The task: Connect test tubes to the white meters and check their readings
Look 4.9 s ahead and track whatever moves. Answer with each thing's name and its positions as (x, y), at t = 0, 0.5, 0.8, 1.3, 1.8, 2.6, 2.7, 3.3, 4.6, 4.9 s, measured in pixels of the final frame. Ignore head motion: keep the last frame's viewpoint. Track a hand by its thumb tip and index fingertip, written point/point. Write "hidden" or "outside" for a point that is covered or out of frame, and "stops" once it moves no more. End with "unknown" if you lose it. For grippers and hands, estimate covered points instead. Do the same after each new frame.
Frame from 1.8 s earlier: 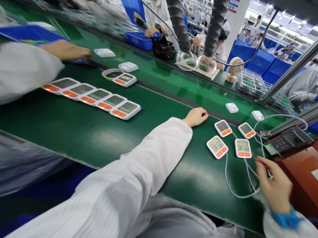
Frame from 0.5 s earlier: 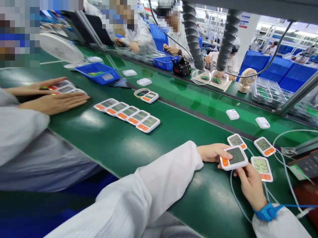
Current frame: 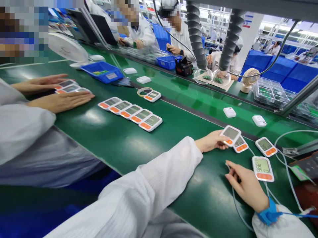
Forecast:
white meter with orange buttons: (230, 136) (224, 131) stops
white meter with orange buttons: (263, 169) (259, 166) (257, 160) (245, 160) (240, 153) (215, 125) stops
white meter with orange buttons: (240, 144) (240, 144) (240, 144) (240, 144) (240, 144) (240, 144) (238, 143) (235, 145) (235, 146) (219, 123)
thin translucent test tube: (238, 208) (230, 195) stops
thin translucent test tube: (267, 190) (271, 202) (270, 201) hidden hidden (235, 155) stops
thin translucent test tube: (251, 151) (251, 151) (251, 151) (251, 151) (251, 151) hidden hidden hidden (252, 148) (240, 144)
left hand: (232, 140)/(231, 138) (223, 133)/(222, 127) (236, 145)/(235, 143) (247, 167)/(248, 155) (240, 157)/(240, 152) (212, 124)/(213, 124) (215, 125)/(216, 122) (235, 155)/(227, 157) (235, 154)/(237, 145) (223, 129)/(222, 122)
right hand: (228, 174)/(225, 165) (254, 163)/(266, 155) (256, 160)/(260, 156) (254, 163)/(246, 163) (242, 168)/(242, 174) (243, 155)/(249, 149) (242, 149)/(249, 144) (242, 149)/(243, 147) (240, 154)/(237, 154) (244, 152)/(243, 145)

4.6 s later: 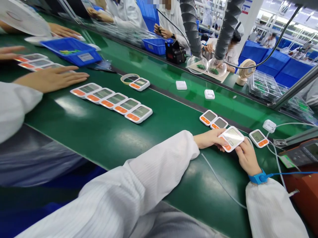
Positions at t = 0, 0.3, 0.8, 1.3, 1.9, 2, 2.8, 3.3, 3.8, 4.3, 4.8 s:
white meter with orange buttons: (231, 138) (215, 115) (200, 109) (199, 111) (199, 111) (199, 111) (199, 111) (199, 111) (201, 111) (198, 112) (201, 95)
white meter with orange buttons: (259, 138) (259, 138) (257, 137) (251, 136) (232, 140) (230, 140) (222, 122) (187, 105) (189, 105) (185, 105) (189, 90)
thin translucent test tube: (248, 139) (236, 135) (225, 154) stops
thin translucent test tube: (278, 163) (278, 163) (277, 161) (275, 154) (265, 169) (265, 169) (270, 163) stops
left hand: (230, 146)/(232, 138) (218, 121)/(218, 115) (198, 108)/(197, 113) (200, 111)/(198, 105) (236, 142)/(236, 140) (234, 137)/(233, 141) (224, 130)/(222, 121) (186, 102)/(187, 103) (203, 117)/(200, 105) (199, 121)/(199, 105) (204, 103)/(201, 89)
right hand: (234, 145)/(231, 146) (238, 144)/(237, 137) (254, 140)/(263, 134) (247, 139)/(254, 138) (237, 144)/(236, 141) (244, 142)/(237, 142) (239, 141)/(240, 138) (229, 146)/(232, 155) (229, 145)/(229, 153) (227, 145)/(229, 152) (226, 146)/(227, 151)

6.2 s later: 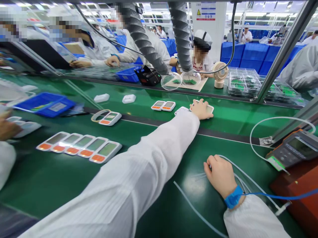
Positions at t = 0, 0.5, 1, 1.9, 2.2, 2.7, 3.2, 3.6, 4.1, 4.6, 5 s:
white meter with orange buttons: (209, 109) (145, 101) stops
white meter with orange buttons: (197, 106) (121, 120) stops
white meter with orange buttons: (106, 151) (106, 151) (106, 151) (175, 152) (202, 156) (199, 155) (202, 156) (202, 156) (204, 156) stops
white meter with orange buttons: (92, 147) (92, 147) (121, 147) (165, 145) (170, 146) stops
white meter with orange buttons: (79, 145) (79, 145) (103, 145) (147, 144) (150, 145) stops
white meter with orange buttons: (67, 143) (67, 143) (93, 141) (137, 139) (143, 138) stops
thin translucent test tube: (249, 178) (249, 178) (249, 178) (249, 178) (245, 178) (243, 177) (243, 182) (241, 182) (242, 184) stops
left hand: (213, 117)/(208, 107) (195, 126)/(194, 116) unknown
right hand: (208, 162)/(210, 167) (208, 163)/(210, 168) (206, 164)/(213, 170) (209, 162)/(209, 157) (215, 157)/(213, 151) (215, 156)/(214, 152) (213, 157)/(214, 157) stops

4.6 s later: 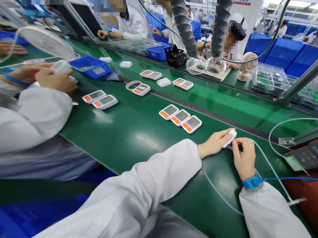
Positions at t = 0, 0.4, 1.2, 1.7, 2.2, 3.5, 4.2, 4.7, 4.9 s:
white meter with orange buttons: (230, 138) (230, 139) (230, 139) (227, 137) (254, 141) (260, 143) stops
white meter with orange buttons: (192, 124) (192, 124) (192, 124) (192, 124) (192, 124) (216, 128) (223, 146) stops
thin translucent test tube: hidden hidden hidden hidden hidden (209, 150) (222, 145) (220, 150) (218, 150)
thin translucent test tube: (271, 164) (271, 165) (272, 165) (267, 168) (281, 153) (281, 167) stops
left hand: (233, 135)/(235, 130) (234, 136)/(237, 131) (233, 136)/(236, 132) (235, 140)/(227, 125) (237, 145)/(234, 133) (219, 133)/(223, 124) (229, 138)/(232, 137) stops
right hand: (235, 142)/(234, 144) (235, 143)/(234, 144) (235, 143)/(235, 145) (231, 145)/(236, 139) (254, 142)/(259, 135) (232, 151)/(227, 143) (233, 147)/(232, 143) (231, 148)/(230, 148) (231, 148)/(230, 149)

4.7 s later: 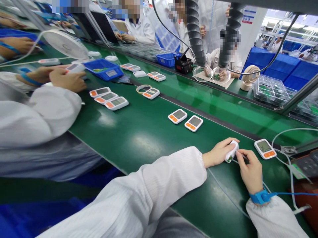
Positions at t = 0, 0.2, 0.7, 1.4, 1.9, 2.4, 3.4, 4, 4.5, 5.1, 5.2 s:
white meter with orange buttons: (232, 151) (232, 151) (232, 151) (233, 151) (233, 152) (232, 151) (233, 146) (242, 143) stops
white meter with orange buttons: (194, 123) (194, 123) (194, 123) (194, 123) (194, 123) (194, 123) (194, 123) (194, 123) (198, 125) (232, 142) (232, 142)
thin translucent test tube: (237, 162) (237, 162) hidden hidden hidden hidden hidden hidden (222, 163) (223, 160) (227, 156)
thin translucent test tube: (238, 151) (238, 152) (237, 153) (238, 154) (238, 154) (238, 153) (248, 148) (253, 140) (264, 164) stops
left hand: (237, 145)/(240, 143) (236, 144)/(240, 143) (236, 146)/(241, 143) (237, 147)/(240, 144) (236, 148)/(241, 145) (234, 146)/(240, 144) (238, 143)/(231, 137) (238, 155)/(239, 137) (213, 132)/(215, 125) (233, 137)/(232, 131) (233, 138)/(231, 130)
right hand: (238, 153)/(237, 153) (238, 153)/(236, 154) (237, 155)/(236, 156) (238, 155)/(238, 157) (237, 155)/(236, 157) (237, 154)/(236, 156) (234, 158)/(232, 152) (247, 151)/(250, 141) (224, 162)/(228, 163) (227, 160)/(224, 158) (232, 157)/(227, 157)

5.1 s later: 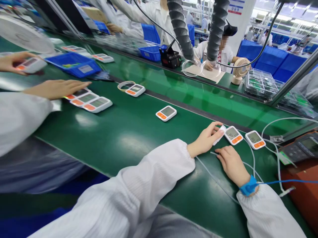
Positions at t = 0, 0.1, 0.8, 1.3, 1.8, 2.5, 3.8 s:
white meter with orange buttons: (219, 135) (219, 135) (219, 143) (220, 144) (221, 145) (221, 145) (227, 141)
thin translucent test tube: (215, 154) (219, 149) (229, 143) (228, 144) (228, 145) (228, 145) hidden
left hand: (223, 131)/(222, 125) (223, 132)/(221, 123) (228, 136)/(230, 136) (228, 137)/(231, 138) (229, 139)/(232, 138) (228, 139)/(231, 137) (228, 139)/(223, 129)
right hand: (219, 154)/(216, 153) (223, 151)/(219, 150) (228, 147)/(227, 148) (229, 147)/(227, 149) (228, 148)/(226, 151) (229, 148)/(227, 151) (222, 149)/(227, 139)

